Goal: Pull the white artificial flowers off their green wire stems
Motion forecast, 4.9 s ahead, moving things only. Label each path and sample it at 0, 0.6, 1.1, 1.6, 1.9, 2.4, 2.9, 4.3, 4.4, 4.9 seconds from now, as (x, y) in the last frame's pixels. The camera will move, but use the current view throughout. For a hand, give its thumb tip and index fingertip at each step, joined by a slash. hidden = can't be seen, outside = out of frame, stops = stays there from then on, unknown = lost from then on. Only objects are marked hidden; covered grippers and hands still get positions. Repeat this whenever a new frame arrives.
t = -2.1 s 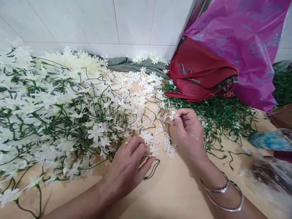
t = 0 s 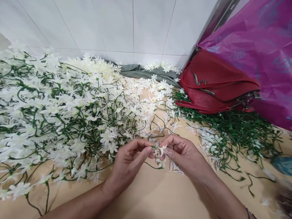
forked green wire stem: (151, 165) (151, 167) (150, 167) (150, 166) (150, 165) (149, 165) (149, 162) (149, 162) (153, 173) (157, 181)
white artificial flower: (162, 150) (160, 151) (155, 149) (157, 147) (156, 147) (153, 146) (158, 146) (156, 145) (162, 158) (173, 183)
left hand: (151, 148)/(153, 149) (154, 150)/(155, 153) (153, 150)/(152, 154) (153, 150)/(155, 151) (151, 149)/(152, 153) (151, 148)/(153, 154) (151, 147)/(151, 148) (147, 146)/(148, 149) (156, 158)/(157, 163) (168, 184)/(172, 180)
right hand: (162, 147)/(162, 150) (160, 150)/(162, 151) (155, 155)/(154, 151) (157, 148)/(159, 148) (155, 149)/(159, 152) (152, 147)/(155, 149) (155, 152)/(156, 142) (177, 130)/(175, 130) (177, 130)/(176, 131) (170, 137)/(169, 141)

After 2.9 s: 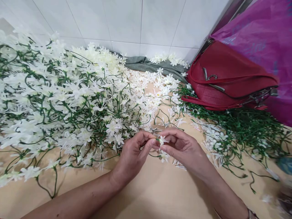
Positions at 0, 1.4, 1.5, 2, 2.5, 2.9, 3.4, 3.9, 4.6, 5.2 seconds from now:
forked green wire stem: (152, 155) (153, 155) (156, 164) (160, 173) (166, 171) (159, 176) stops
white artificial flower: (162, 141) (160, 139) (166, 152) (175, 176) (181, 173) (182, 186) stops
white artificial flower: hidden hidden hidden hidden hidden hidden hidden (164, 149) (170, 147) (172, 149)
left hand: (155, 140)/(155, 142) (152, 139)/(153, 142) (160, 151)/(161, 156) (171, 176)/(175, 172) (169, 174)/(180, 171) (169, 173)/(177, 172) (158, 153)/(165, 152) (162, 150)/(164, 152) (169, 150)/(167, 152) (171, 155)/(172, 156)
right hand: (160, 145)/(161, 136) (182, 125)/(180, 125) (182, 125)/(181, 126) (173, 132)/(173, 136) (181, 127)/(178, 128) (194, 131)/(193, 131) (183, 139)/(188, 134) (186, 140)/(183, 141) (177, 149)/(176, 154) (175, 152)/(175, 157)

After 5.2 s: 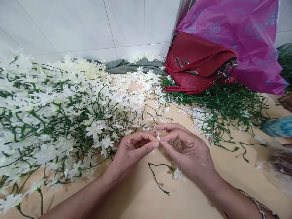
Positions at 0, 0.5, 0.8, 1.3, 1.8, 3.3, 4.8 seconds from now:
forked green wire stem: (154, 168) (154, 168) (154, 168) (154, 168) (160, 183) (156, 160) (157, 161)
white artificial flower: (177, 174) (177, 174) (177, 174) (177, 174) (177, 174) (168, 159) (170, 159)
white artificial flower: (158, 137) (162, 135) (161, 138) (184, 116) (185, 116) (162, 148) (161, 146)
left hand: (158, 144)/(159, 144) (157, 144)/(160, 139) (157, 146)/(162, 142) (153, 146)/(162, 144) (175, 208)/(175, 186) (158, 147)/(159, 148) (157, 145)/(159, 151)
right hand: (162, 140)/(161, 144) (165, 138)/(170, 142) (165, 137)/(160, 135) (184, 117)/(188, 119) (185, 120)/(191, 121) (161, 143)/(164, 148) (159, 143)/(162, 145)

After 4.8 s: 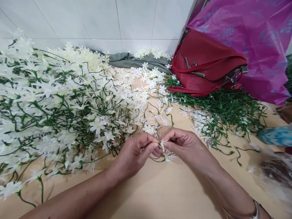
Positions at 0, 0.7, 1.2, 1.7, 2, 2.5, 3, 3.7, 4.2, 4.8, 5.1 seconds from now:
forked green wire stem: (156, 159) (156, 158) (153, 153) hidden hidden hidden hidden hidden hidden hidden hidden
white artificial flower: (169, 158) (170, 156) (170, 150) hidden hidden hidden hidden hidden hidden hidden hidden
white artificial flower: (162, 145) (162, 144) (158, 133) hidden hidden hidden hidden hidden hidden hidden hidden
forked green wire stem: hidden hidden hidden hidden hidden (172, 108) (151, 148) (149, 160) (146, 145) (141, 145) (139, 147)
left hand: (158, 144)/(159, 150) (158, 142)/(159, 148) (154, 131)/(155, 131) (141, 173)/(150, 166) (166, 166)/(181, 161) (156, 150)/(167, 145) (147, 135)/(152, 125) (156, 146)/(159, 149) (147, 131)/(150, 132) (148, 131)/(147, 132) (147, 130)/(145, 130)
right hand: (160, 142)/(163, 145) (162, 140)/(163, 140) (175, 127)/(173, 130) (173, 128)/(171, 133) (177, 122)/(175, 122) (176, 107)/(175, 112) (156, 152)/(159, 162) (175, 112)/(174, 115) (169, 115)/(173, 111) (154, 132)/(155, 129) (155, 130)/(156, 122)

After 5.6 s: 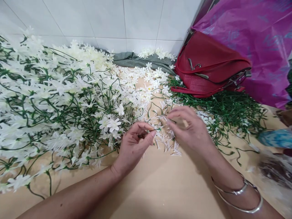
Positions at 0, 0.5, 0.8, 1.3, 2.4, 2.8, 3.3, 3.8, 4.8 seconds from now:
forked green wire stem: (151, 133) (148, 134) (147, 136) (145, 142) (145, 145) (145, 145) (145, 133) (149, 140) (147, 144)
white artificial flower: (163, 122) (157, 127) (155, 130) (152, 127) (155, 126) (153, 127) (162, 123) (160, 128) (162, 132)
left hand: (155, 132)/(152, 132) (151, 129)/(155, 122) (152, 130)/(155, 131) (150, 125)/(151, 126) (153, 130)/(152, 127) (153, 131)/(152, 130) (143, 123)/(146, 120) (153, 129)/(156, 125) (154, 131)/(155, 133)
right hand: (167, 121)/(166, 120) (162, 124)/(161, 122) (161, 124)/(162, 127) (167, 123)/(169, 127) (154, 129)/(154, 121) (153, 129)/(154, 128) (162, 122)/(164, 124) (159, 127)/(162, 128) (161, 129)/(163, 131)

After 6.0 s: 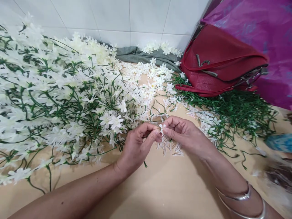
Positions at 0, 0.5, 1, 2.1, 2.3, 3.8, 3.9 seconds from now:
forked green wire stem: (147, 148) (150, 137) (149, 134) (149, 137) stops
white artificial flower: (162, 128) (153, 114) (153, 126) (155, 123) stops
left hand: (159, 130)/(159, 135) (149, 122)/(149, 119) (144, 123)/(150, 125) (151, 124)/(154, 120) (151, 124)/(155, 120) (153, 124)/(153, 125) (154, 125)/(154, 125)
right hand: (161, 129)/(163, 131) (168, 119)/(170, 119) (160, 128)/(156, 126) (167, 131)/(167, 137) (168, 126)/(169, 129) (158, 130)/(163, 133) (158, 131)/(163, 134)

